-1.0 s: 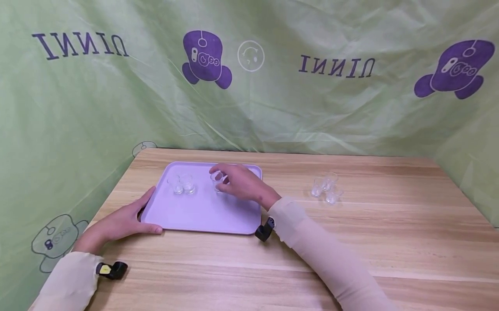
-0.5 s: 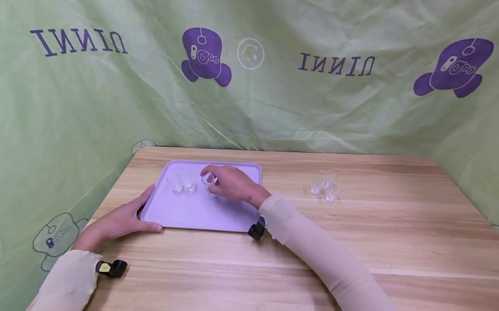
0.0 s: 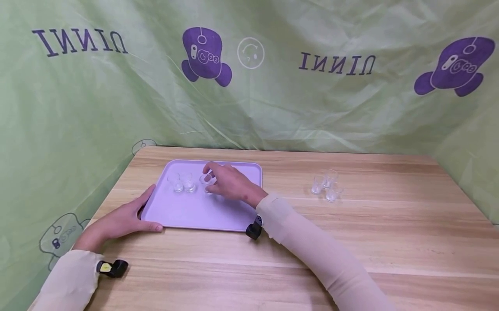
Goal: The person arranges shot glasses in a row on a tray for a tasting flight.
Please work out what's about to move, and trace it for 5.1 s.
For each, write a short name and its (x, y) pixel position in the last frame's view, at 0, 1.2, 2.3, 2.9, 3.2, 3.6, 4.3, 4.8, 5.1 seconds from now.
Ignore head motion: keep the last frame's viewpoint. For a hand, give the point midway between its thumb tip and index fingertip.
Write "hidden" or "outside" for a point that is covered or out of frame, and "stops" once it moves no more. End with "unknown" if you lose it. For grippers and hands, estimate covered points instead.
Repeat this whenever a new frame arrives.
right hand: (203, 183) (198, 183) (203, 182) (226, 184) (249, 185) (290, 177) (335, 177) (336, 185) (335, 191)

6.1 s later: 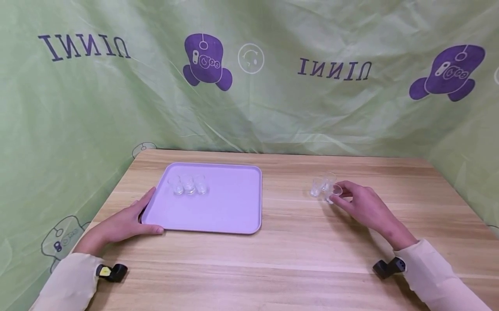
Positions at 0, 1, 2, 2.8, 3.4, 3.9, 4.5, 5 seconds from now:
clear shot glass: (333, 194) (339, 188) (320, 185) (303, 186) (287, 184) (274, 181) (250, 180) (234, 184)
right hand: (333, 193) (338, 186) (318, 185) (300, 187) (284, 185) (270, 181) (247, 182) (232, 186)

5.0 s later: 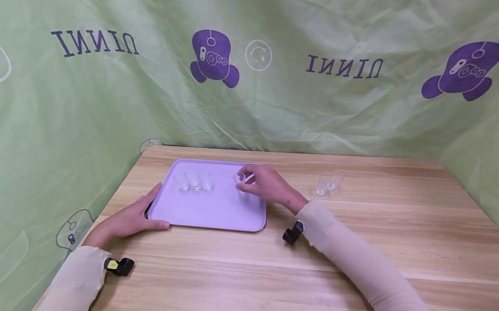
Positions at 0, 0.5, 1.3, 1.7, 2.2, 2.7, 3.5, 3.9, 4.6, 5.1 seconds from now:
clear shot glass: (239, 181) (226, 186) (220, 183) stops
right hand: (238, 184) (224, 188) (216, 183) (216, 183) (217, 185) (218, 186) (237, 180) (257, 175) (306, 173) (326, 175)

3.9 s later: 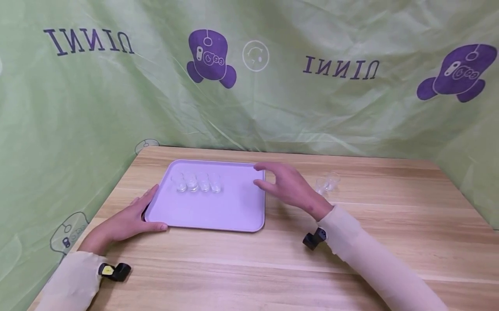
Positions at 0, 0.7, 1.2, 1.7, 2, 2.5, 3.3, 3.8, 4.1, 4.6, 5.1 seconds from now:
clear shot glass: (331, 181) (331, 181) (331, 181) (331, 181) (331, 181) (332, 183) (333, 182) (335, 177) (334, 171) (321, 165) (302, 164)
right hand: (254, 176) (303, 173) (323, 175) (334, 176) (335, 177) (333, 179) (336, 180) (337, 174) (335, 168) (321, 161) (301, 163)

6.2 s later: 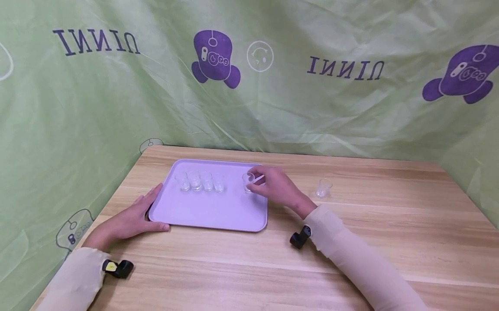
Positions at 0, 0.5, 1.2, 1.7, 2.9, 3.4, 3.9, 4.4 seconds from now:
clear shot glass: (249, 182) (234, 185) stops
right hand: (247, 183) (233, 185) (229, 184) (229, 185) (256, 176) (283, 176) (312, 179) (321, 181)

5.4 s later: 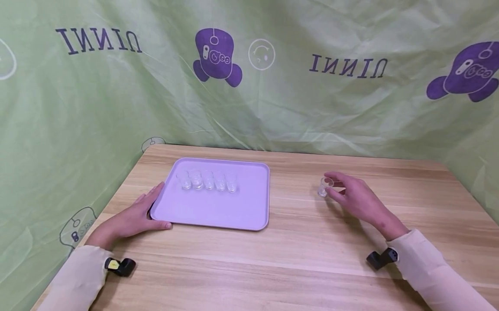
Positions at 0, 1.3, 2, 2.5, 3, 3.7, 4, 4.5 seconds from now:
clear shot glass: (325, 187) (305, 180) (276, 182) (262, 184) (252, 186) (246, 184) stops
right hand: (327, 183) (305, 177) (275, 180) (260, 184) (251, 184) (245, 184) (244, 183) (242, 182)

